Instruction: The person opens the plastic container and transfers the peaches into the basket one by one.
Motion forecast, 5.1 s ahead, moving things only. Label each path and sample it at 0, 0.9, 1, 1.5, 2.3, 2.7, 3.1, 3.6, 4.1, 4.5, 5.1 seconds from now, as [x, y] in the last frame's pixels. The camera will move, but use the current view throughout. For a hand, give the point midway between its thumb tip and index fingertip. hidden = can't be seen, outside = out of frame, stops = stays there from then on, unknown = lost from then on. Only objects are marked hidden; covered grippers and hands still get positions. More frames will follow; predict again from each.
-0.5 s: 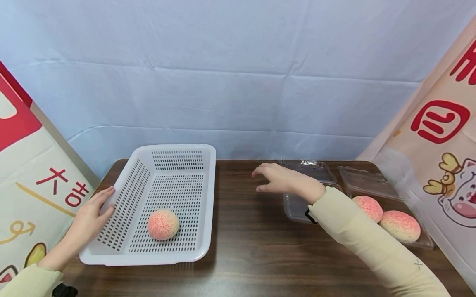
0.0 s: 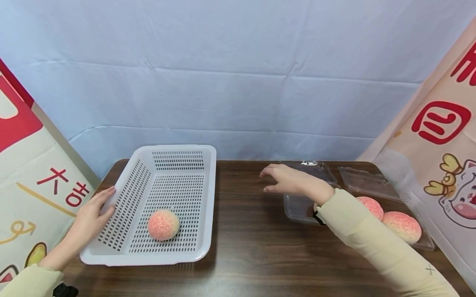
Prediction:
right hand: [267, 184] [281, 185] [282, 185] [290, 185] [303, 188] [308, 191] [312, 194] [318, 198] [320, 200] [323, 205] [318, 208]

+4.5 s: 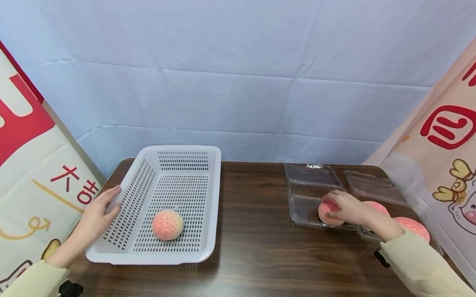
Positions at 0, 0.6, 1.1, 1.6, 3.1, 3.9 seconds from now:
pink and yellow peach: [332, 212] [328, 212] [327, 210] [327, 206] [313, 192] [304, 189]
right hand: [328, 208] [322, 211] [321, 209] [323, 202] [309, 191] [300, 188]

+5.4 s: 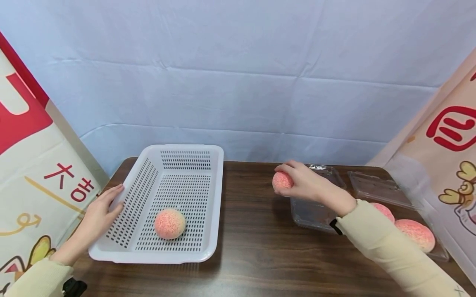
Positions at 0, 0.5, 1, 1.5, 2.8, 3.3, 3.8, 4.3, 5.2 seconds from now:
pink and yellow peach: [284, 183] [279, 181] [273, 179] [265, 177] [242, 175] [233, 174] [223, 173] [210, 174] [195, 175]
right hand: [282, 182] [276, 180] [271, 179] [262, 177] [239, 175] [231, 175] [220, 174] [208, 175] [192, 178]

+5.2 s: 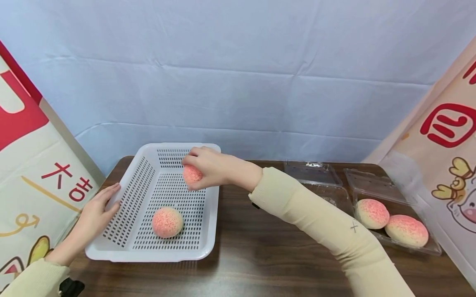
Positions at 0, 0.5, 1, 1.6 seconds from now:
pink and yellow peach: [194, 174] [188, 174] [182, 172] [177, 172]
right hand: [191, 177] [185, 176] [179, 173] [174, 173]

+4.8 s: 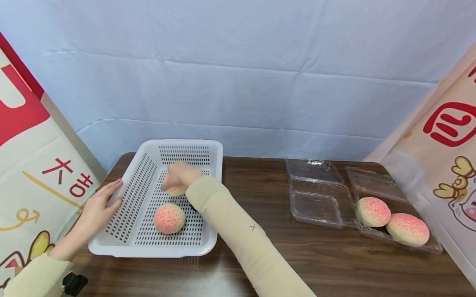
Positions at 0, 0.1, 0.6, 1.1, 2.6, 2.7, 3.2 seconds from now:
pink and yellow peach: [175, 184] [176, 185] [180, 195] [188, 200] stops
right hand: [173, 186] [173, 187] [181, 195] [182, 192] [188, 169] [189, 168] [201, 165]

